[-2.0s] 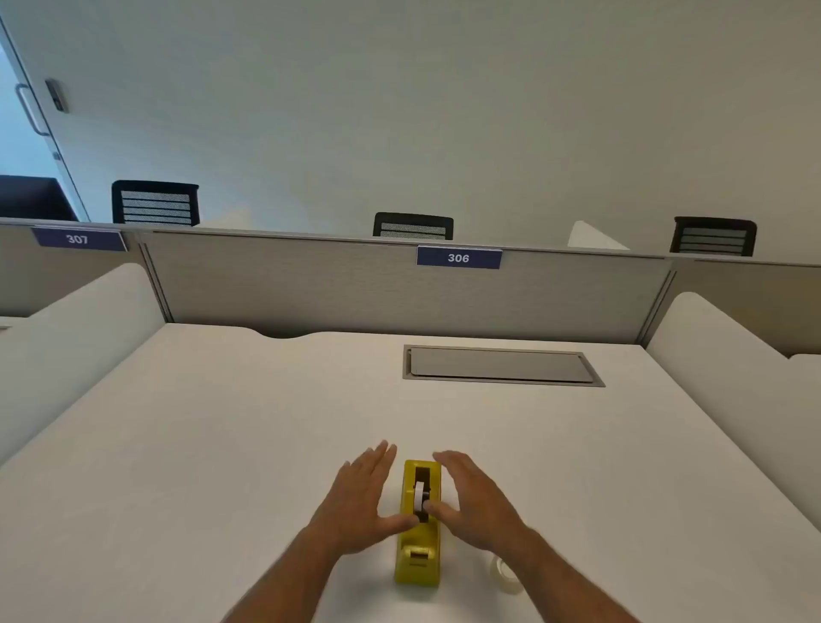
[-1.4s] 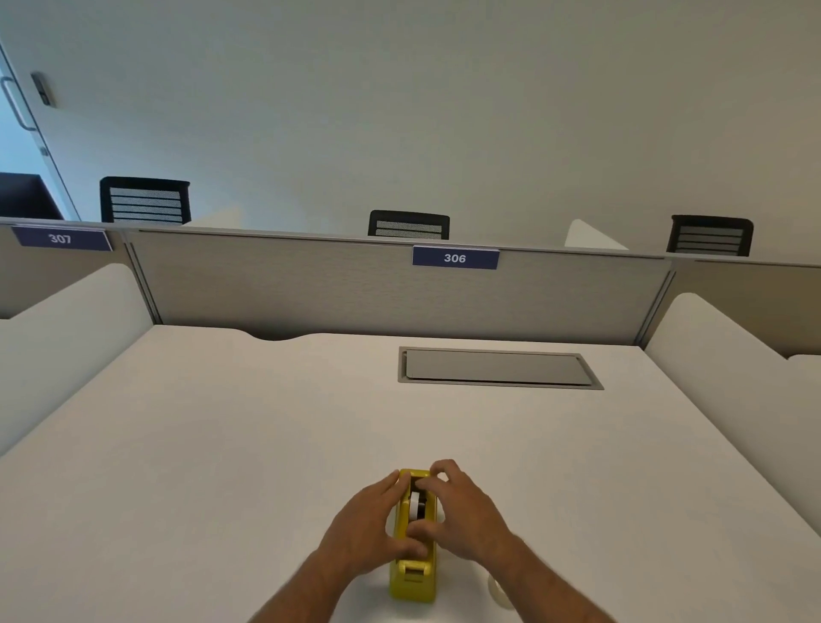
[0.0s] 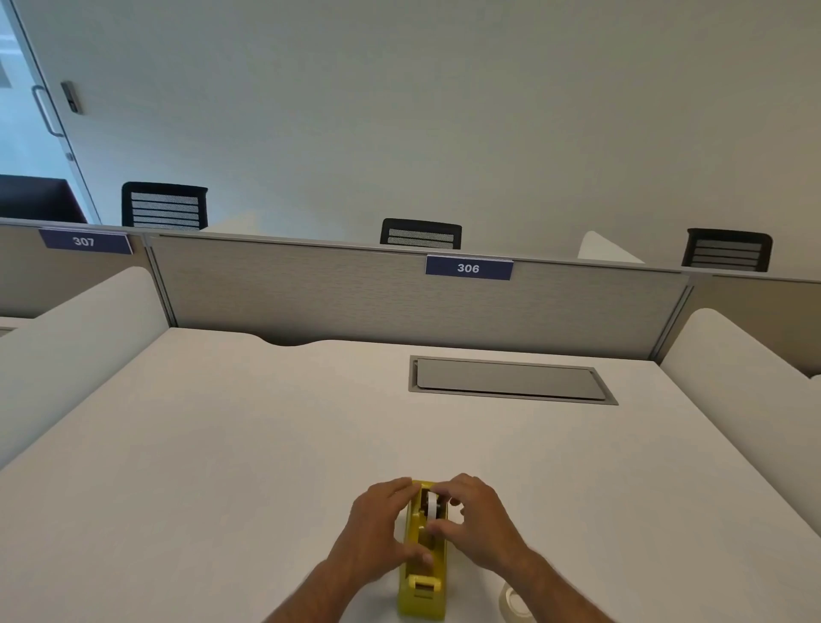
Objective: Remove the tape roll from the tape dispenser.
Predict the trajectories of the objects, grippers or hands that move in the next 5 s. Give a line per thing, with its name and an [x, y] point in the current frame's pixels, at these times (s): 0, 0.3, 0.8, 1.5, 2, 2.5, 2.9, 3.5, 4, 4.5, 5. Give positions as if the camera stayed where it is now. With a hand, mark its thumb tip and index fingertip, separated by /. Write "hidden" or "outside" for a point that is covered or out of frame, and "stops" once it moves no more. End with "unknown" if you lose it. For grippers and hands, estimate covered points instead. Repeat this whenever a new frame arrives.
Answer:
small white tape roll: [432, 506] [433, 506] [434, 496] [436, 491] [437, 489] [436, 486] [434, 486] [432, 492] [430, 488] [437, 492] [469, 493]
black dispenser spindle: [439, 507] [441, 507] [428, 500] [434, 493] [434, 493] [428, 484] [440, 486] [434, 494] [432, 489] [426, 490] [423, 490]
left hand: [441, 553]/[423, 477] [432, 524]/[436, 481] [442, 515]/[433, 481] [430, 494]/[431, 474] [450, 513]/[436, 475] [437, 497]/[430, 465] [436, 493]/[436, 470] [432, 487]/[448, 479] [434, 488]/[447, 476] [434, 502]/[427, 470] [437, 503]/[425, 480]
right hand: [422, 521]/[424, 487] [420, 526]/[422, 491] [430, 517]/[425, 486] [435, 503]/[431, 483] [438, 501]/[442, 482] [444, 492]/[441, 482] [436, 496]/[439, 475] [438, 493]/[435, 484] [435, 489]/[433, 483] [439, 491]/[438, 478] [476, 491]/[476, 485]

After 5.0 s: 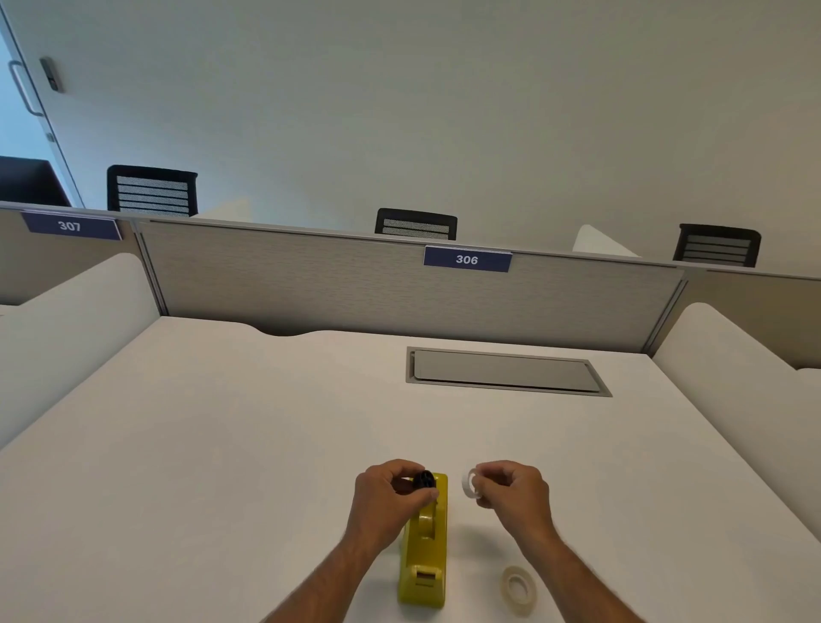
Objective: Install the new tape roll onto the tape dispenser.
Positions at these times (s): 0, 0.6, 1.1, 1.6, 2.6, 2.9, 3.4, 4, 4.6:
small white tape roll: [472, 483] [492, 533] [490, 544] [490, 544] [490, 544] [490, 544] [490, 544] [490, 544] hidden
black dispenser spindle: [425, 480] [423, 487] [423, 486] [424, 484] [446, 496] [448, 499] [453, 498] [450, 489] [434, 487]
cream translucent tape roll: [518, 590] [518, 590] [516, 581] [490, 549] [458, 496] [456, 496] [457, 498] [454, 488] [439, 488]
left hand: [439, 493]/[426, 471] [439, 504]/[427, 477] [437, 501]/[426, 473] [428, 495]/[424, 469] [453, 507]/[449, 481] [459, 510]/[452, 488] [459, 511]/[452, 484] [451, 495]/[438, 466] [433, 493]/[434, 467]
right hand: [476, 481]/[476, 475] [501, 534]/[500, 534] [488, 574]/[517, 547] [478, 562]/[489, 535] [455, 512]/[452, 480] [451, 508]/[447, 483] [453, 502]/[446, 487] [453, 484]/[443, 473] [446, 496]/[435, 472]

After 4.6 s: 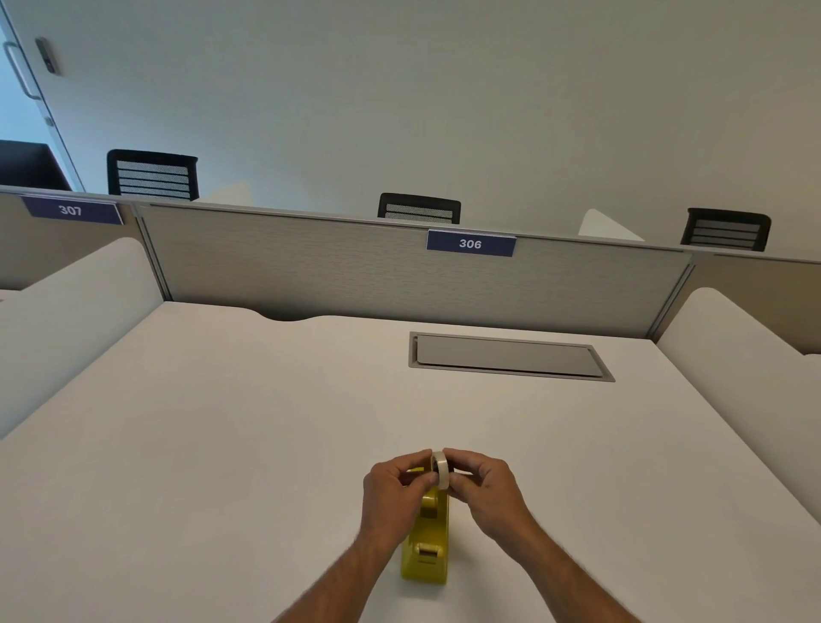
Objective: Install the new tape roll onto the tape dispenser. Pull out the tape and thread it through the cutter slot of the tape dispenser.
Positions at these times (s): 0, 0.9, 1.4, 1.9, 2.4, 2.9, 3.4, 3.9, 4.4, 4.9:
black dispenser spindle: [436, 469] [429, 484] [431, 483] [431, 482] [431, 482] [430, 492] [436, 491] hidden hidden hidden
cream translucent tape roll: [441, 469] [429, 484] [431, 483] [431, 482] [431, 482] [430, 492] stops
left hand: [435, 475]/[436, 449] [417, 490]/[422, 458] [418, 489]/[418, 454] [423, 484]/[417, 451] [421, 474]/[416, 439] [426, 500]/[420, 451] [441, 518]/[427, 460] [434, 507]/[428, 463] [435, 510]/[426, 470] [434, 514]/[426, 470]
right hand: [448, 477]/[437, 454] [431, 498]/[430, 475] [434, 495]/[432, 461] [435, 486]/[428, 458] [435, 487]/[424, 460] [434, 497]/[428, 464] [425, 499]/[425, 465] [433, 491]/[425, 480] [425, 493]/[430, 489] [425, 486]/[422, 470]

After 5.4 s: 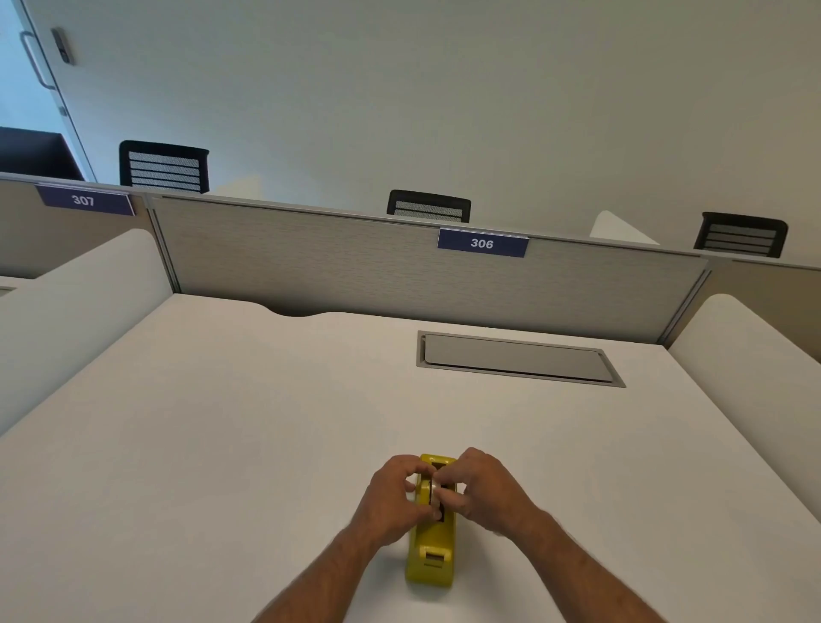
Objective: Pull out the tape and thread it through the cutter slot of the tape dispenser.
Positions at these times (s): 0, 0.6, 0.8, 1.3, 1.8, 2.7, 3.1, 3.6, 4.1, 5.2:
right hand: [434, 488]/[431, 487] [431, 497]/[426, 467] [431, 501]/[431, 480] [434, 480]/[430, 477] [429, 488]/[429, 478] [429, 500]/[434, 471] [432, 497]/[432, 479] stops

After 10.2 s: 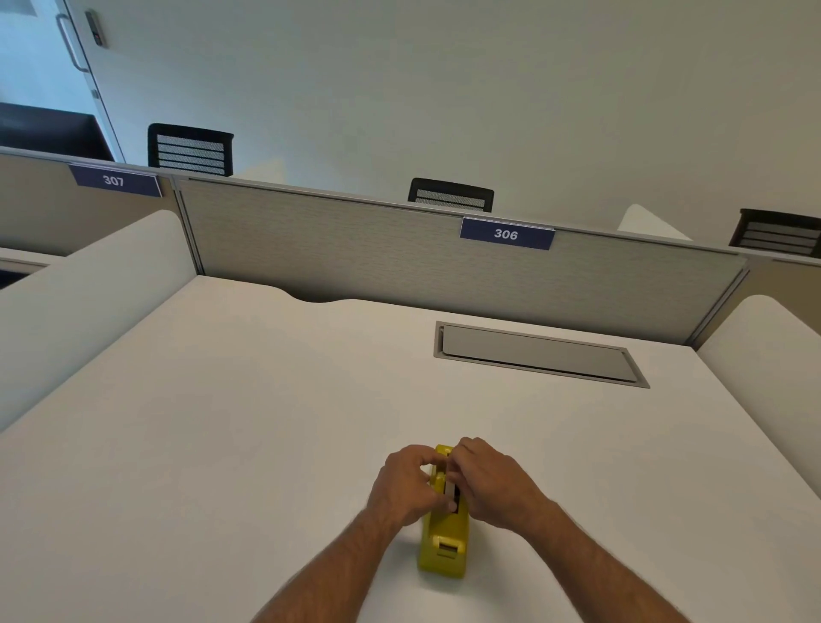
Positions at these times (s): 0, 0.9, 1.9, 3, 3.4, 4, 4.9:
right hand: [449, 468]/[454, 465] [443, 485]/[445, 477] [445, 471]/[446, 472] [444, 473]/[442, 470] [446, 469]/[446, 473] [444, 475]/[444, 472] [445, 465]/[450, 464]

